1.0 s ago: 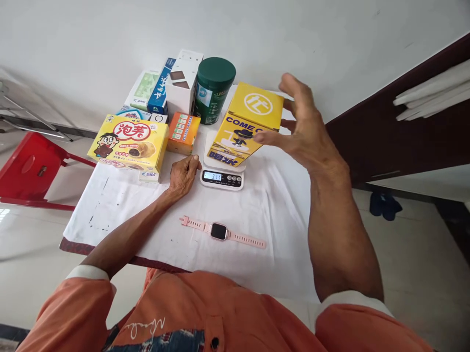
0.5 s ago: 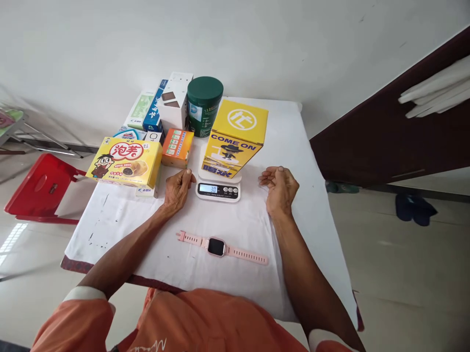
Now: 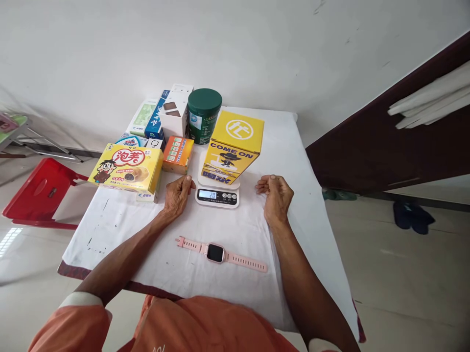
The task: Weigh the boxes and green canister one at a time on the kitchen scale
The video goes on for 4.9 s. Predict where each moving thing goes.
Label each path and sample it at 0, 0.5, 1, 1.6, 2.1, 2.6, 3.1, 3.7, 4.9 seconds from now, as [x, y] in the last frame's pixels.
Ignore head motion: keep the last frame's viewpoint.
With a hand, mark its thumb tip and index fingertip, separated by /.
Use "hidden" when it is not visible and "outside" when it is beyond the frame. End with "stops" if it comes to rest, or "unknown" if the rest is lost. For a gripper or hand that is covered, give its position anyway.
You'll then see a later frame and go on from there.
tall yellow COME ON box: [232, 148] [232, 148] [229, 149] [287, 92] [280, 102] stops
green canister: [203, 115] [203, 115] [203, 115] [203, 115] [203, 115] [203, 115] [208, 115] [227, 147] [228, 145]
right hand: [271, 173]/[262, 180] [265, 175]/[264, 169] [223, 171]/[248, 124] [273, 99]/[308, 88] [263, 106]/[296, 98] [209, 118]/[239, 91] [202, 109]/[222, 95] [222, 152]/[242, 122] [278, 167]/[260, 170]

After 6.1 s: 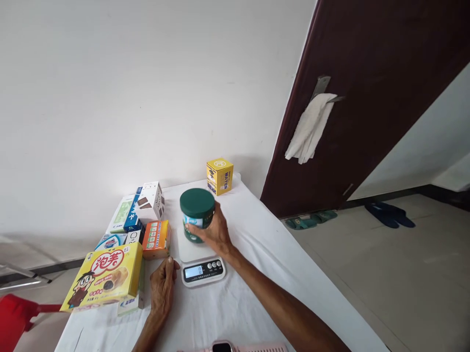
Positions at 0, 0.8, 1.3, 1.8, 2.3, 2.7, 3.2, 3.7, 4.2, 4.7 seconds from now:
green canister: [197, 213] [235, 188] [231, 188] stops
white box with brown squares: [151, 202] [151, 202] [151, 202] [151, 209] [167, 198] [191, 220] [192, 226] [196, 223] stops
left hand: [172, 258]/[177, 273] [170, 259]/[179, 276] [169, 262]/[180, 276] [169, 263]/[179, 276] [168, 263]/[177, 277] [168, 261]/[176, 276] [168, 260]/[176, 276] [167, 260]/[174, 258] [170, 258]/[172, 251] [170, 258]/[172, 252]
right hand: [188, 224]/[205, 199] [222, 193]/[242, 181] [165, 196]/[183, 181] [141, 211]/[155, 193] [168, 198]/[175, 183] [196, 222]/[186, 200] [201, 230]/[184, 211] [235, 213]/[234, 214] [241, 237]/[241, 239] [222, 237]/[229, 213]

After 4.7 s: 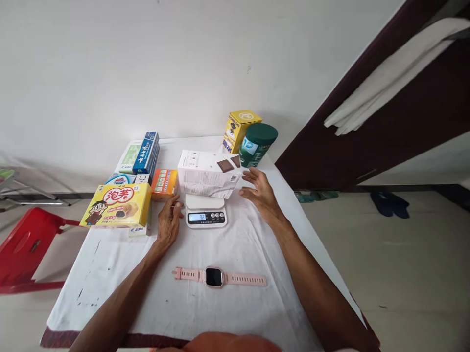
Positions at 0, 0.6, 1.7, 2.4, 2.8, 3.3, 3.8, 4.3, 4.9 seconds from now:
white box with brown squares: [209, 173] [223, 161] [243, 158] stops
small orange box: [164, 183] [164, 183] [164, 183] [163, 176] [183, 163] [197, 185] [203, 185] stops
left hand: [179, 201]/[180, 197] [179, 201]/[180, 197] [179, 205]/[184, 211] [176, 203]/[180, 211] stops
right hand: [237, 190]/[246, 169] [234, 167]/[247, 154] [202, 176]/[219, 145] [163, 189]/[162, 168] [175, 174]/[186, 148] [186, 184]/[209, 164] [203, 176]/[220, 170] [253, 198]/[249, 199] [227, 194]/[235, 181]

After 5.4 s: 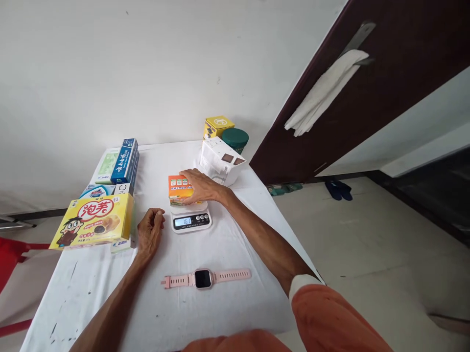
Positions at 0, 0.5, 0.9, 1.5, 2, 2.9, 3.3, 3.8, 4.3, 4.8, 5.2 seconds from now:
small orange box: [183, 189] [228, 194] [256, 172] [248, 178] [250, 174] stops
flat yellow puff snack box: [93, 221] [93, 221] [93, 221] [93, 221] [90, 227] [179, 189] [184, 191] stops
left hand: [161, 211]/[163, 216] [161, 212]/[163, 215] [161, 212]/[163, 216] [161, 215]/[164, 218] [174, 228]/[173, 241] [154, 214]/[158, 214] [155, 211]/[159, 212] [155, 212]/[160, 212] [158, 212]/[160, 212] [157, 211]/[159, 211] [153, 200]/[157, 202]
right hand: [181, 205]/[176, 177] [219, 211]/[227, 179] [248, 174]/[264, 168] [226, 175]/[232, 166] [107, 253]/[94, 199] [186, 206]/[179, 170] [192, 208]/[181, 176] [211, 198]/[210, 191] [227, 197]/[227, 206] [226, 197]/[226, 206] [207, 194]/[208, 199]

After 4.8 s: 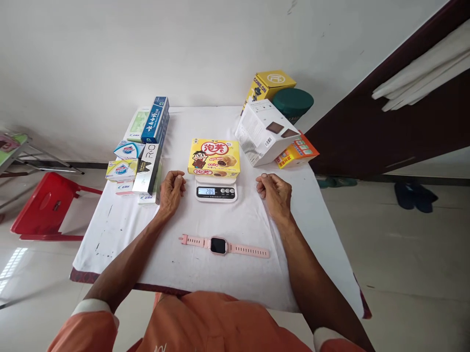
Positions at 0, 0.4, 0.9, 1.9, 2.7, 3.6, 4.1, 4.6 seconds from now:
flat yellow puff snack box: [214, 157] [214, 157] [214, 156] [297, 163] [292, 164] stops
long black and white R&O box: [148, 169] [148, 169] [148, 169] [148, 169] [148, 169] [158, 167] [178, 157] [214, 164]
left hand: [182, 175]/[184, 176] [179, 163]/[182, 167] [200, 149]/[195, 163] [267, 170]/[269, 160] [197, 188]/[199, 186] [123, 171]/[118, 168] [119, 172]/[109, 164] [141, 175]/[115, 149]
right hand: [262, 172]/[258, 182] [239, 165]/[238, 172] [230, 149]/[231, 164] [308, 170]/[310, 164] [224, 173]/[232, 165] [150, 181]/[158, 169] [180, 164]/[182, 159] [224, 170]/[214, 164]

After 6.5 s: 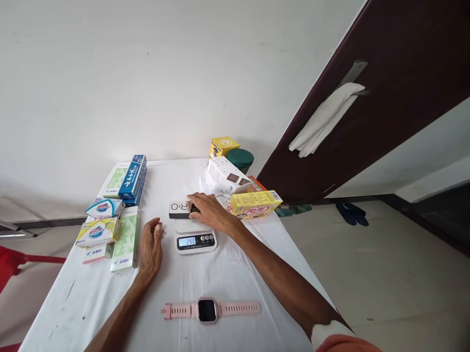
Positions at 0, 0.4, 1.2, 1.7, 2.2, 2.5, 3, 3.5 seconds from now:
long black and white R&O box: [192, 209] [188, 188] [224, 170] [232, 170] stops
blue toothpaste box: [133, 176] [133, 176] [133, 176] [141, 177] [149, 177] [175, 188] [190, 211] [187, 215]
right hand: [191, 215]/[189, 211] [190, 191]/[191, 191] [212, 163]/[221, 155] unknown

